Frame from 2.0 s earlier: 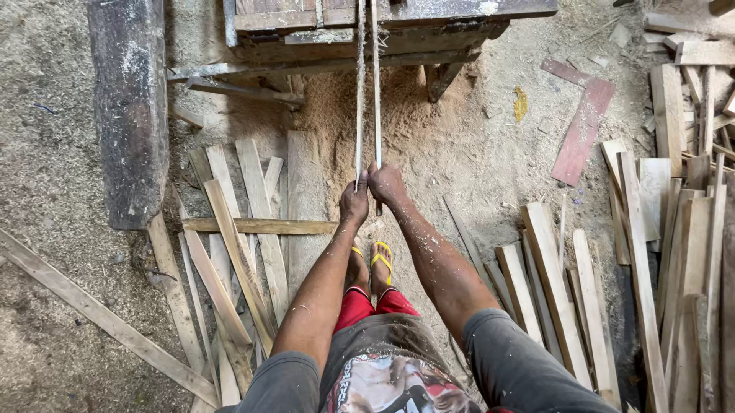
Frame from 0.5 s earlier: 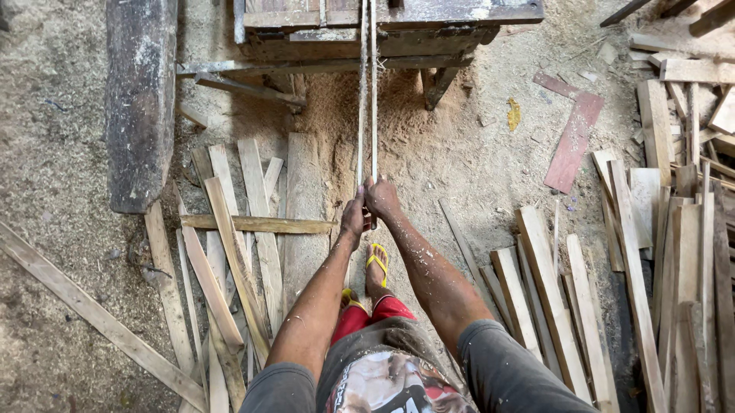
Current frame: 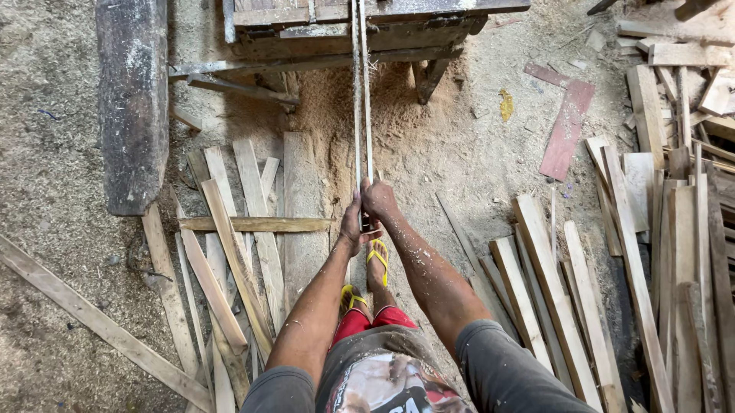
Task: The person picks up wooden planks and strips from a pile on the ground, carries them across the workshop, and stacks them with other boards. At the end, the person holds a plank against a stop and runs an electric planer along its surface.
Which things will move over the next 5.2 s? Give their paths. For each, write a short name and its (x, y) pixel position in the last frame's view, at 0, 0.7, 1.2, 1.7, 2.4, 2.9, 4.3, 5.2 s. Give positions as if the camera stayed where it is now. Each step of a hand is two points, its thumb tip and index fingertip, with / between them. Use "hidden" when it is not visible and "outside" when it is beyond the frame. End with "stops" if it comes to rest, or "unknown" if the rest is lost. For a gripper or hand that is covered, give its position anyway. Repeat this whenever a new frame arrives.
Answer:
thin wooden strip: (357, 98) (356, 109) (354, 117) (356, 128) (356, 150) (355, 173) (353, 197) (360, 221)
long brown wooden plank: (367, 98) (367, 107) (365, 115) (367, 125) (367, 147) (366, 165) (363, 192) (368, 213)
left hand: (355, 190)/(374, 208) (354, 204)/(372, 223) (351, 215)/(368, 229) (354, 226)/(371, 243) (352, 245)/(371, 257) (350, 259)/(369, 269) (346, 295)/(364, 304) (352, 322)/(370, 329)
right hand: (357, 170)/(367, 185) (358, 183)/(368, 198) (354, 193)/(365, 207) (358, 205)/(367, 220) (357, 223)/(366, 234) (356, 237)/(363, 249) (352, 274)/(359, 280) (359, 298)/(363, 305)

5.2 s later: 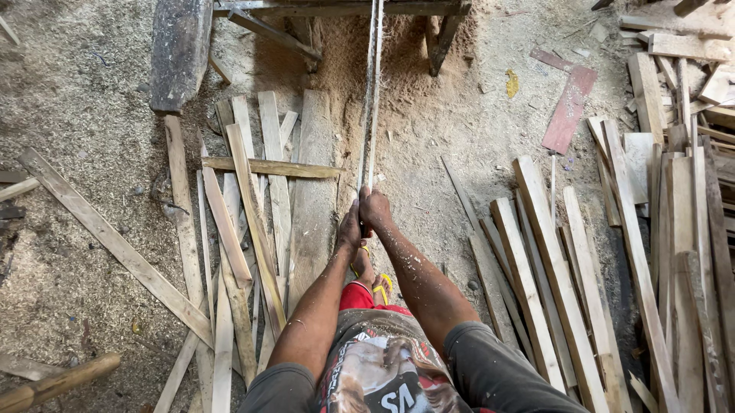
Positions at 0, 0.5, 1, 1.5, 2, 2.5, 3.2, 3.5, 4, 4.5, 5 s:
thin wooden strip: (367, 98) (368, 109) (370, 121) (375, 133) (377, 143) (377, 158) (378, 176) (376, 186) (378, 202) (379, 221) (379, 235)
long brown wooden plank: (376, 98) (376, 108) (377, 116) (384, 125) (387, 138) (387, 152) (388, 168) (386, 177) (388, 194) (389, 211) (388, 222)
left hand: (354, 194)/(369, 211) (355, 204)/(372, 221) (358, 211)/(375, 228) (369, 221)/(384, 237) (373, 231)/(389, 246) (373, 241)/(390, 258) (372, 256)/(390, 276) (370, 264)/(388, 283) (373, 278)/(391, 295) (374, 295)/(391, 313) (372, 309)/(390, 324)
right hand: (362, 178)/(365, 196) (362, 187)/(368, 204) (364, 195)/(372, 210) (372, 202)/(377, 217) (375, 210)/(381, 226) (376, 221)/(382, 236) (377, 236)/(384, 248) (375, 243)/(380, 255) (376, 256)/(382, 268) (374, 272)/(381, 283) (376, 283)/(380, 294)

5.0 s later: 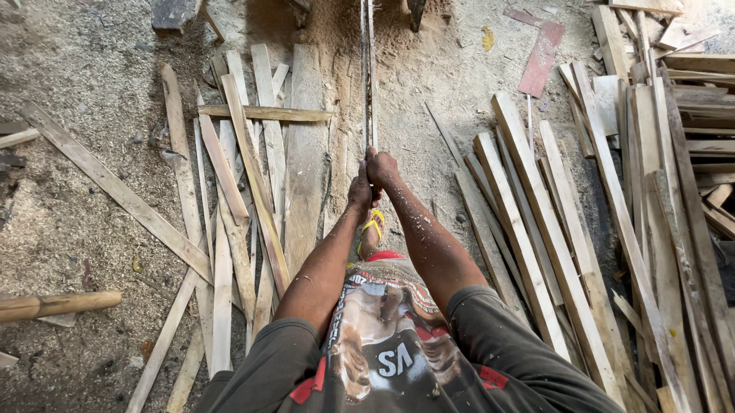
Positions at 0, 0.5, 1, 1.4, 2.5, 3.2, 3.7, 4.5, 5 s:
thin wooden strip: (365, 78) (365, 90) (363, 97) (363, 101) (366, 127) (366, 134) (365, 150) (361, 167) (360, 175)
long brown wooden plank: (373, 76) (373, 89) (371, 96) (371, 101) (374, 129) (376, 136) (374, 151) (368, 172) (367, 182)
left hand: (362, 154)/(379, 177) (362, 164)/(379, 190) (358, 173)/(375, 202) (358, 180)/(375, 207) (363, 203)/(380, 227) (362, 217)/(377, 241) (361, 231)/(378, 256) (355, 248)/(371, 272) (354, 259)/(370, 281)
right hand: (365, 136)/(369, 159) (364, 145)/(368, 168) (361, 154)/(367, 168) (362, 164)/(367, 151) (366, 186)/(372, 173) (367, 201)/(376, 184) (369, 212)/(374, 197) (360, 230)/(366, 217) (358, 242)/(362, 229)

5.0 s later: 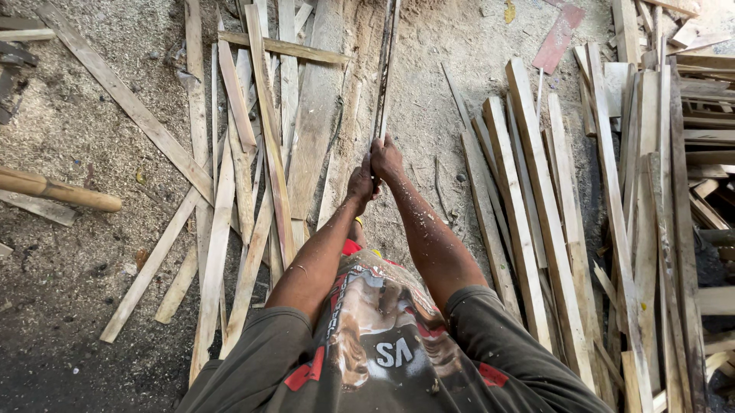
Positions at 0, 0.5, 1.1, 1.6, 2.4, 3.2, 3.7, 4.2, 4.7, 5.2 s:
thin wooden strip: (381, 73) (382, 82) (385, 97) (382, 116) (305, 237) (315, 99) stops
long brown wooden plank: (389, 71) (390, 80) (391, 94) (392, 115) (355, 223) (424, 224) (482, 200) (473, 129) (518, 93) (520, 66)
left hand: (367, 146)/(379, 173) (368, 152)/(379, 179) (372, 164)/(383, 189) (374, 180)/(385, 203) (274, 305)/(286, 307) (439, 277)/(430, 278) (498, 287)/(500, 288) (468, 124)/(454, 127) (528, 111)/(528, 115) (513, 21)/(509, 28)
right hand: (374, 129)/(377, 125) (374, 135)/(374, 132) (378, 148)/(378, 143) (378, 163)/(386, 151) (335, 283)/(343, 262) (410, 323)/(427, 284) (468, 234)/(502, 219) (488, 236)/(498, 231) (514, 148)/(541, 129) (535, 137)/(547, 127)

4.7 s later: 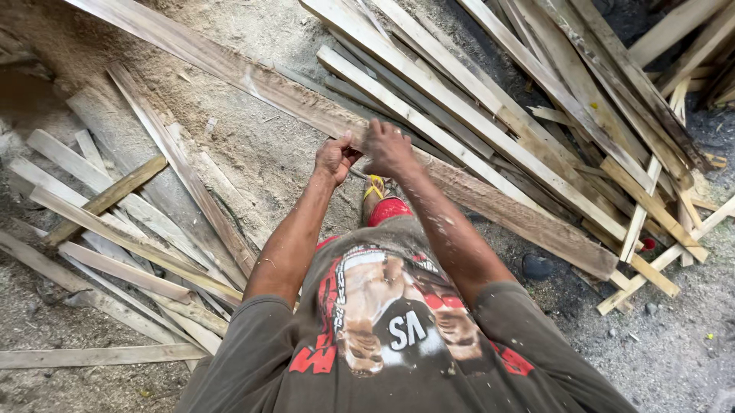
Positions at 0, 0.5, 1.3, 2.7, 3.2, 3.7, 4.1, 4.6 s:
long brown wooden plank: (327, 117) (303, 62) outside outside outside outside outside outside
left hand: (351, 127)/(355, 129) (250, 42)/(255, 43) outside outside outside outside outside outside
right hand: (372, 169)/(378, 126) (381, 136)/(383, 110) (310, 6)/outside outside outside outside outside outside

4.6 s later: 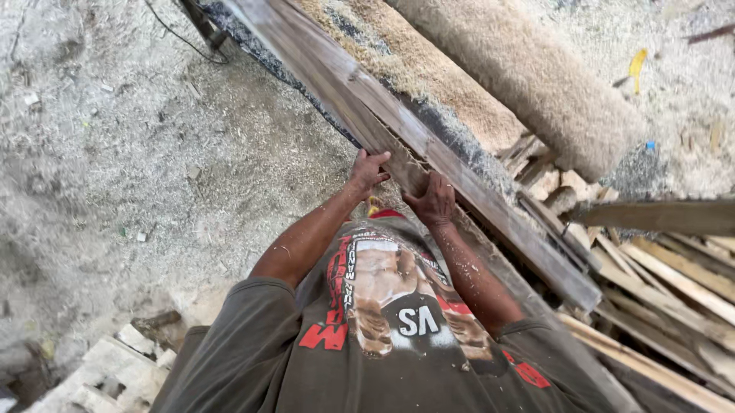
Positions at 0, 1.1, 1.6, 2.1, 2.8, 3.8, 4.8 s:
long brown wooden plank: (402, 163) (323, 54) outside hidden hidden hidden hidden
left hand: (389, 150)/(382, 144) (330, 79)/(311, 76) (87, 156)/(98, 155) outside outside unknown
right hand: (405, 194)/(427, 174) (332, 90)/(356, 63) (82, 145)/(75, 137) outside outside unknown

